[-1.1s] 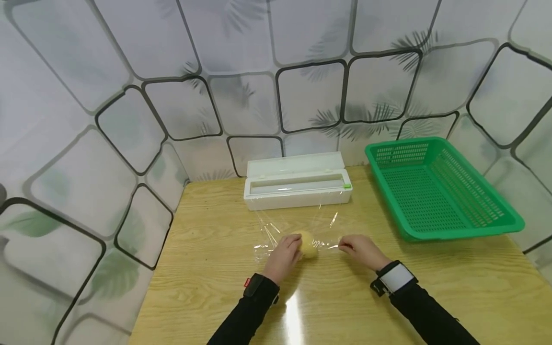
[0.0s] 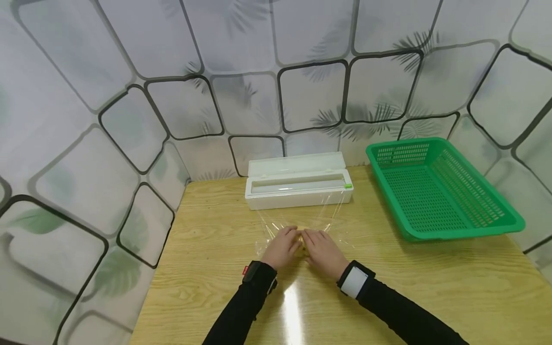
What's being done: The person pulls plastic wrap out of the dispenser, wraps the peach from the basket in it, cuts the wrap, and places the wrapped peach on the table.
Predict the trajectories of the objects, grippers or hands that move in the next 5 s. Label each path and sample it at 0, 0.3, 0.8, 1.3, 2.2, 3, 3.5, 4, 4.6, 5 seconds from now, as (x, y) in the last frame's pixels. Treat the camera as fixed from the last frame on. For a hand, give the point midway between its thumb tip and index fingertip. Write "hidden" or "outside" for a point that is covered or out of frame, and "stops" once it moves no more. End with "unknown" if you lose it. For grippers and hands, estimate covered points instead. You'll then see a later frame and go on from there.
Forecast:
yellow peach: (302, 241) (300, 240) (299, 236) (300, 230) (301, 222) (300, 217) stops
clear plastic wrap sheet: (302, 222) (302, 219) (300, 217) (299, 214) (300, 216) (302, 212) (301, 209) (300, 209) stops
left hand: (301, 236) (299, 230) (297, 225) (300, 229) (301, 224) (300, 215) (299, 210) stops
right hand: (303, 245) (304, 242) (304, 235) (302, 231) (302, 224) (304, 218) (303, 217) (303, 213) (302, 218) (300, 217)

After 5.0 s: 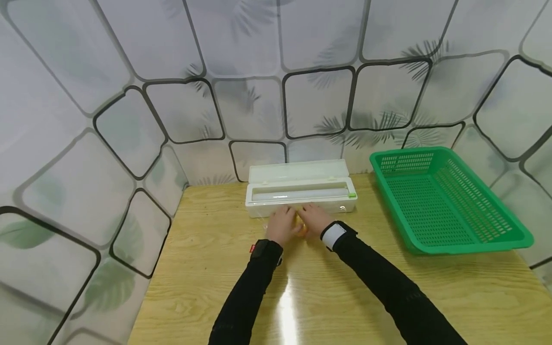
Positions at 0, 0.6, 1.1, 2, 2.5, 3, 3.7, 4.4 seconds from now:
left hand: (299, 218) (302, 222) (302, 220) (303, 220) (303, 221) (291, 223) (278, 229) (282, 209)
right hand: (302, 225) (299, 223) (299, 219) (307, 221) (307, 220) (321, 221) (326, 222) (348, 197)

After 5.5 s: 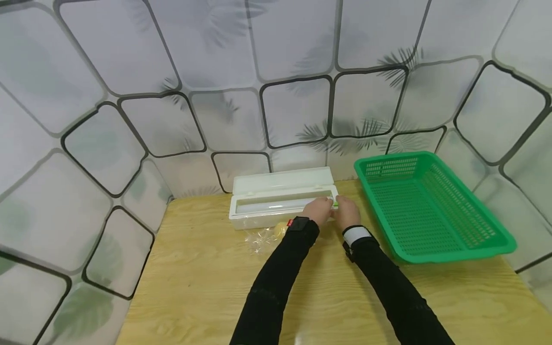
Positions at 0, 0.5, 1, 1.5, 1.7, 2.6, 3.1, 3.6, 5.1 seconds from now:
green cutter slider: (334, 205) hidden hidden hidden hidden (319, 206) (314, 207) (301, 208) (256, 212)
left hand: (330, 211) (334, 206) (335, 207) (335, 209) (335, 209) (316, 207) (311, 207) (299, 210) (258, 215)

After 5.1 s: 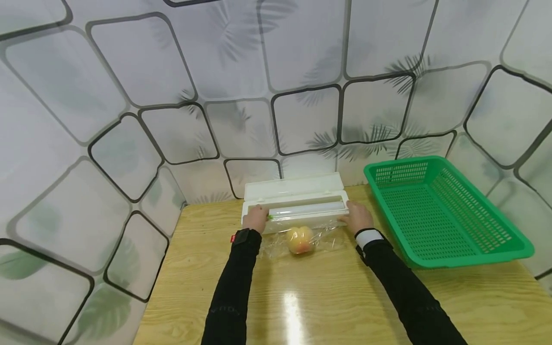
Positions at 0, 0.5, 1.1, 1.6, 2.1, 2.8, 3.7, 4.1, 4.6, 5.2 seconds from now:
green cutter slider: (267, 217) (267, 217) (266, 217) (259, 218) (255, 219) (250, 219) (246, 219) stops
left hand: (269, 220) (267, 219) (266, 220) (260, 220) (255, 219) (249, 219) (246, 219) (251, 217) (292, 224) (298, 232)

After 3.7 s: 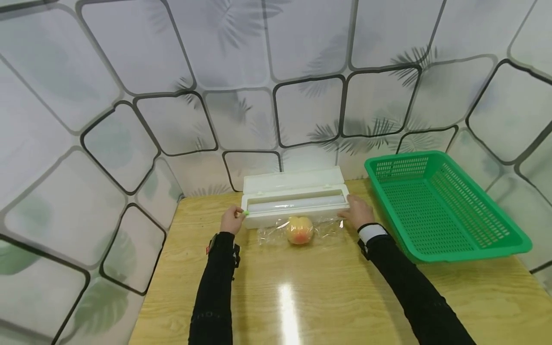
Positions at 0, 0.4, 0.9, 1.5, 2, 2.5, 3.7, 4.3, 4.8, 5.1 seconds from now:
yellow peach: (299, 230) (299, 230) (299, 230) (301, 232) (302, 238) (298, 243) (294, 228) (274, 226) (275, 234) (274, 237)
clear plastic wrap sheet: (300, 230) (300, 230) (304, 232) (302, 232) (300, 238) (296, 241) (280, 225) (273, 227) (275, 234) (275, 237)
left hand: (244, 212) (250, 211) (293, 218) (298, 227) (302, 240) (298, 248) (292, 227) (272, 228) (269, 235) (271, 238)
right hand: (340, 205) (342, 205) (341, 204) (316, 210) (301, 230) (300, 245) (295, 229) (324, 221) (328, 230) (327, 236)

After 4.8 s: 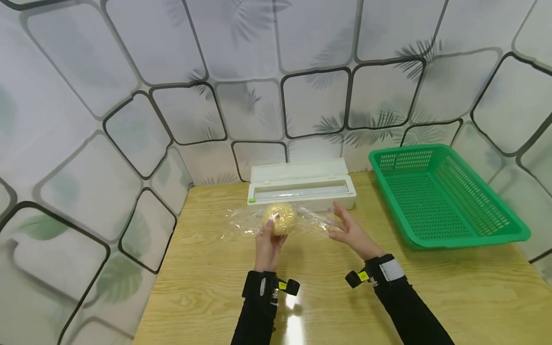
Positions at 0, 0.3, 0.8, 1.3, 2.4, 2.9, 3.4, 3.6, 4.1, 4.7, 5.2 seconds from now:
yellow peach: (280, 218) (280, 222) (288, 221) (294, 221) (303, 227) (305, 226) (300, 225) (300, 225) (301, 226) (296, 225) (297, 226)
clear plastic wrap sheet: (280, 219) (281, 222) (284, 222) (286, 224) (293, 226) (294, 224) (293, 222) (292, 223) (292, 222) stops
left hand: (275, 220) (277, 223) (285, 223) (295, 225) (301, 227) (298, 224) (303, 222) stops
right hand: (331, 216) (330, 222) (329, 220) (314, 226) (314, 219) (316, 218) (311, 220) (309, 220) (308, 221) (307, 224) (304, 225)

